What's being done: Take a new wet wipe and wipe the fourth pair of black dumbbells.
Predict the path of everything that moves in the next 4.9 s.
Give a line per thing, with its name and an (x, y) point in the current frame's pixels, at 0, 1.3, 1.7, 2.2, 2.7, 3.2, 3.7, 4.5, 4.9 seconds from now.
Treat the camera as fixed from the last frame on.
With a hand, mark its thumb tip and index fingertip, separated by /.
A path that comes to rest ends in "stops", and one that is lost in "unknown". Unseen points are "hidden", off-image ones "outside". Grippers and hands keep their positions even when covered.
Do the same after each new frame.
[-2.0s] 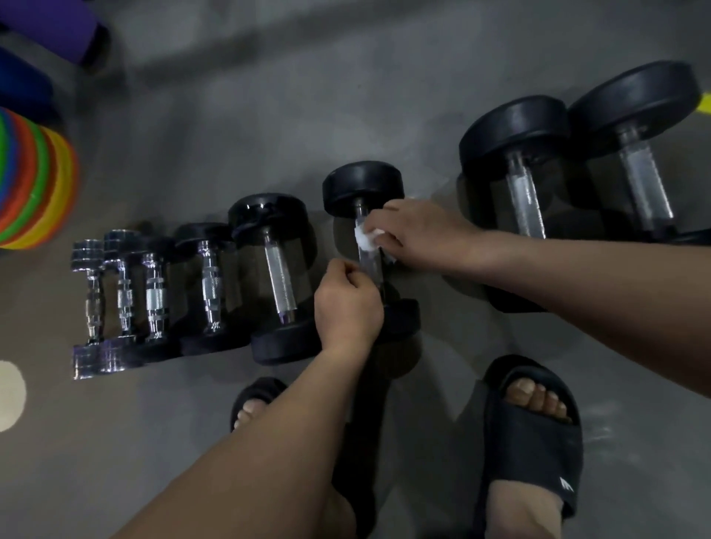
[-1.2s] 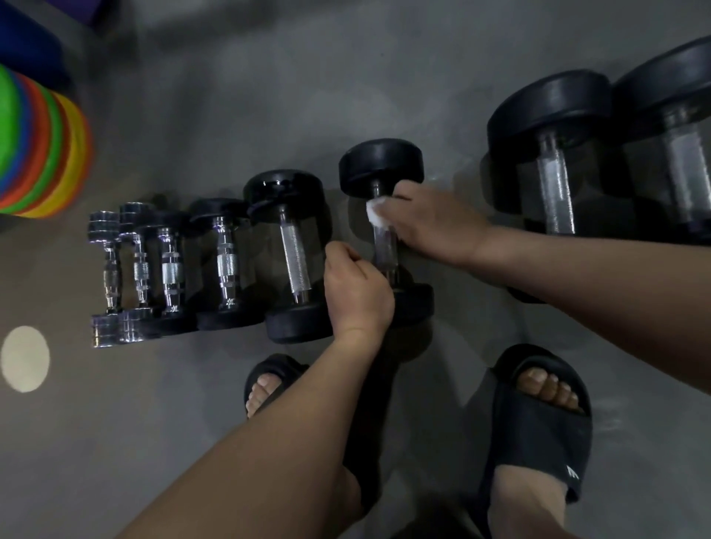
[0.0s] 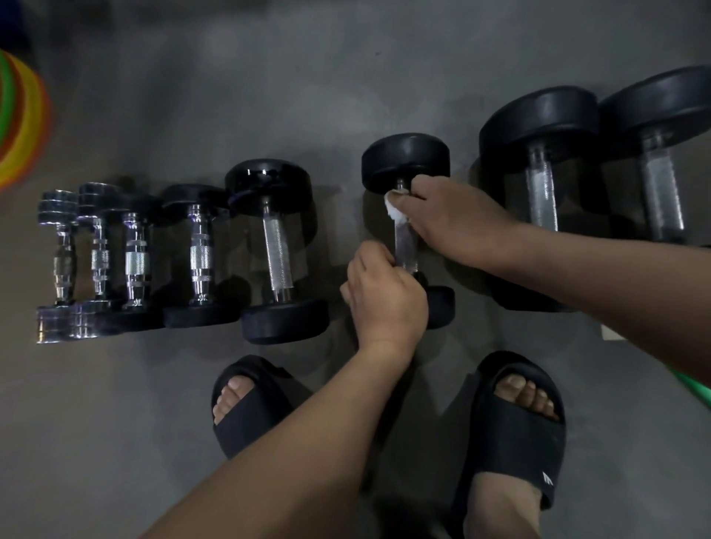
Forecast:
white wet wipe: (396, 206) (375, 210) (410, 236) (412, 222) (354, 216) (353, 224) (358, 218) (377, 264) (375, 277)
smaller black dumbbell: (405, 236) (369, 234) (369, 233) (377, 233) (358, 240) stops
left hand: (386, 274)/(392, 263) (346, 261)/(342, 271) (387, 236)/(364, 245) (396, 234)/(383, 251) (343, 266)/(330, 278) (337, 271)/(326, 287) (336, 271)/(325, 286) (339, 270)/(328, 287) (337, 278)/(325, 290)
right hand: (398, 215)/(403, 211) (389, 211)/(386, 210) (421, 230)/(432, 227) (421, 211)/(429, 212) (371, 214)/(363, 212) (366, 221)/(363, 225) (366, 215)/(365, 221) (370, 245)/(389, 267) (356, 272)/(376, 266)

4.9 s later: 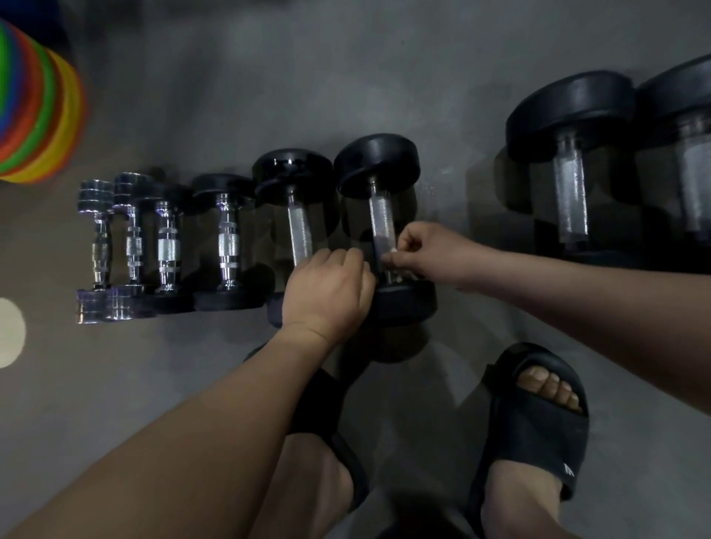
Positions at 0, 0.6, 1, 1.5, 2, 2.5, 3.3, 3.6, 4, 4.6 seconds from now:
white wet wipe: (398, 266) (392, 267) (390, 259) (383, 230) (384, 249) (382, 263) (380, 241) (375, 252) (390, 236) (397, 210)
left hand: (361, 265)/(348, 277) (338, 266)/(326, 274) (344, 269)/(329, 285) (345, 268)/(330, 287) (345, 269)/(330, 287) (344, 270)/(330, 287) (375, 242)/(364, 236) (356, 253)/(363, 248) (389, 224)/(379, 248) (397, 202)/(399, 220)
right hand: (379, 260)/(399, 255) (375, 259)/(371, 260) (382, 253)/(386, 261) (374, 212)/(390, 231) (379, 242)/(385, 246) (375, 260)/(394, 265) (383, 230)/(376, 241) (383, 259)/(388, 253) (421, 253)/(408, 258) (414, 272)/(417, 283)

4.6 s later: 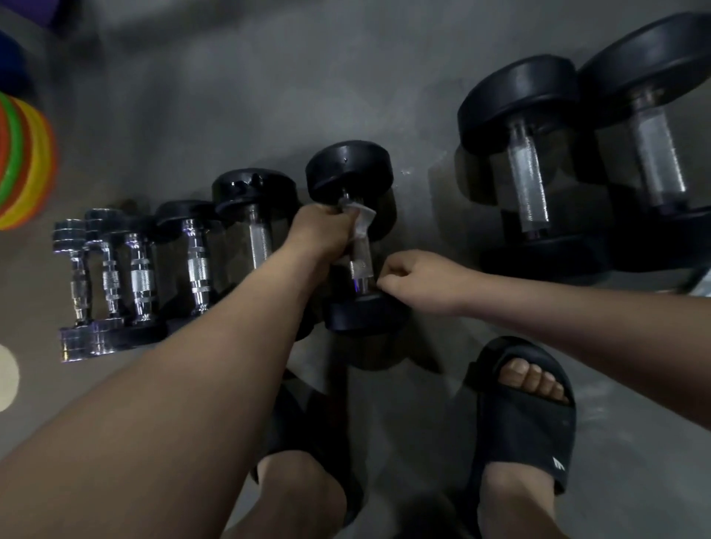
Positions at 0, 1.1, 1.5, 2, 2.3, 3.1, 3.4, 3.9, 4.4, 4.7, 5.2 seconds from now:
white wet wipe: (358, 218) (317, 237) (334, 241) (339, 241) (327, 215) (350, 236) (340, 234) (341, 226) (361, 266) (364, 259) (337, 211)
left hand: (357, 210)/(362, 227) (314, 225)/(311, 243) (343, 234)/(336, 254) (349, 240)/(337, 255) (342, 209)/(326, 227) (344, 244)/(348, 236) (331, 246)/(327, 238) (313, 280)/(310, 286) stops
right hand: (380, 278)/(384, 290) (366, 323)/(358, 294) (365, 335)/(367, 294) (365, 333)/(379, 305) (365, 335)/(371, 303) (360, 275)/(379, 280) (340, 240)/(351, 229) (341, 223)/(356, 237) (361, 268)/(363, 283) (352, 257)/(355, 272) (334, 209)/(352, 215)

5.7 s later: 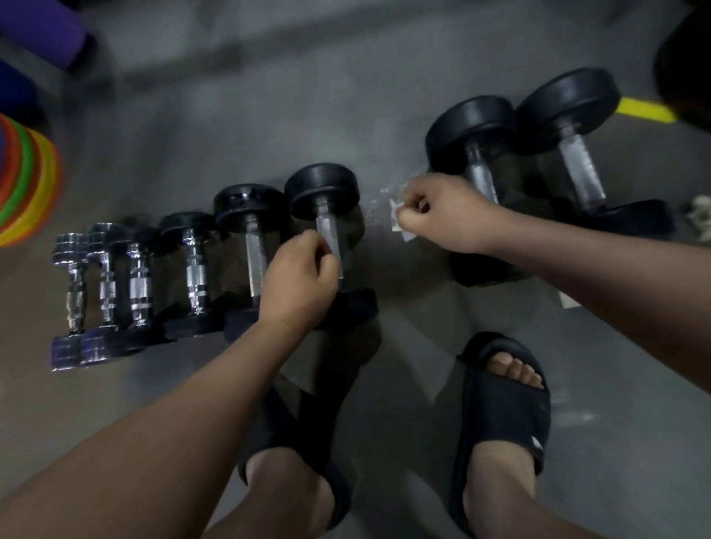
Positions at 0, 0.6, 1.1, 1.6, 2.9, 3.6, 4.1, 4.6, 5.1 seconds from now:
white wet wipe: (400, 220) (500, 210) (485, 243) (473, 248) (447, 252) (407, 217) (402, 210) (405, 224) (409, 225)
larger black dumbbell: (482, 187) (487, 190) (476, 218) (431, 233) (417, 234) stops
left hand: (326, 254)/(326, 261) (517, 285)/(492, 236) (506, 315)/(478, 275) (434, 331)/(406, 300) (423, 338)/(404, 294) (416, 337)/(399, 288) stops
right hand: (398, 209)/(417, 218) (508, 192)/(519, 203) (499, 228)/(511, 239) (480, 231)/(489, 249) (459, 234)/(464, 248) (418, 216)/(415, 210) (406, 216)/(405, 211) (412, 226)/(408, 227) (412, 225)/(407, 231)

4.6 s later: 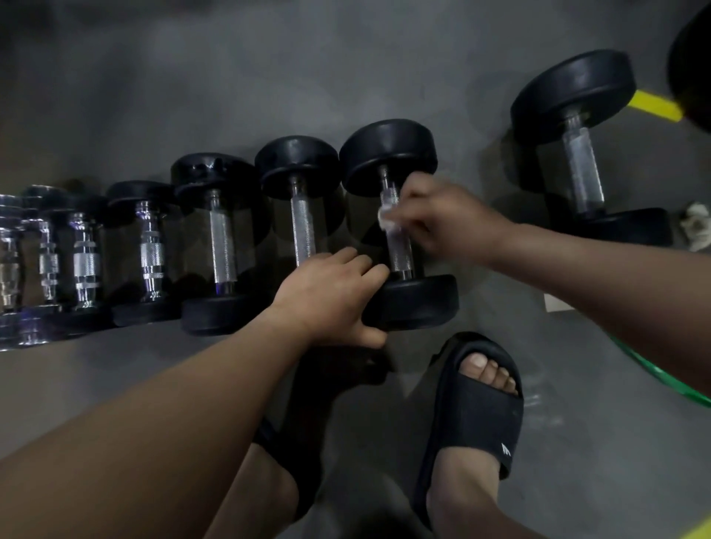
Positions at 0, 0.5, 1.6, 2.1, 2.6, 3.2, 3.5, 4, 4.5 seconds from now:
white wet wipe: (388, 216) (392, 216) (407, 224) (401, 212) (412, 227) (409, 214) (412, 237) (404, 238) (397, 215)
right hand: (395, 218)/(391, 219) (395, 218)/(390, 222) (412, 222)/(410, 221) (408, 206)/(408, 201) (415, 234)/(413, 232) (413, 227)/(409, 219) (418, 252)/(412, 245) (406, 240)/(415, 236) (401, 213)/(400, 213)

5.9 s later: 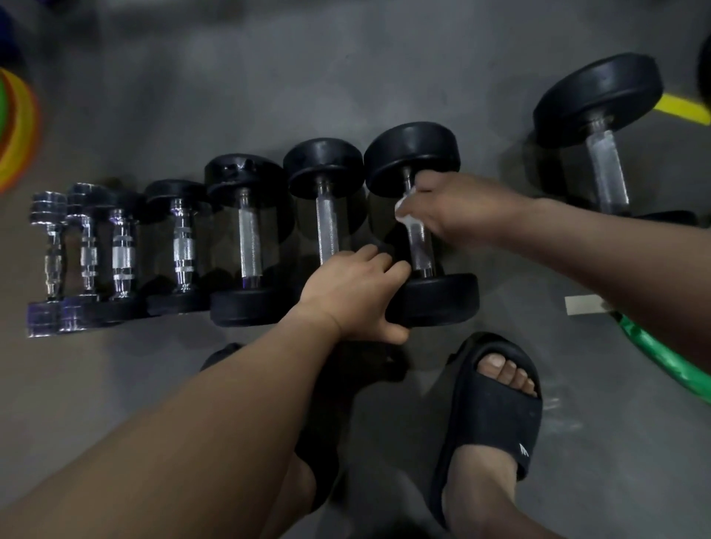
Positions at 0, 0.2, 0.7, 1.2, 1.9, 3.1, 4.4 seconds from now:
white wet wipe: (404, 209) (408, 204) (410, 208) (402, 209) (403, 225) (426, 214) (432, 257)
left hand: (406, 334)/(392, 279) (403, 334)/(389, 281) (405, 330)/(391, 280) (404, 331)/(385, 282) (406, 334)/(385, 285) (389, 228)/(378, 221) (419, 259)/(398, 280)
right hand: (413, 222)/(396, 214) (422, 210)/(406, 192) (425, 205)/(407, 191) (405, 210)/(387, 185) (410, 236)/(412, 232) (429, 216)/(437, 220) (435, 260)/(432, 268)

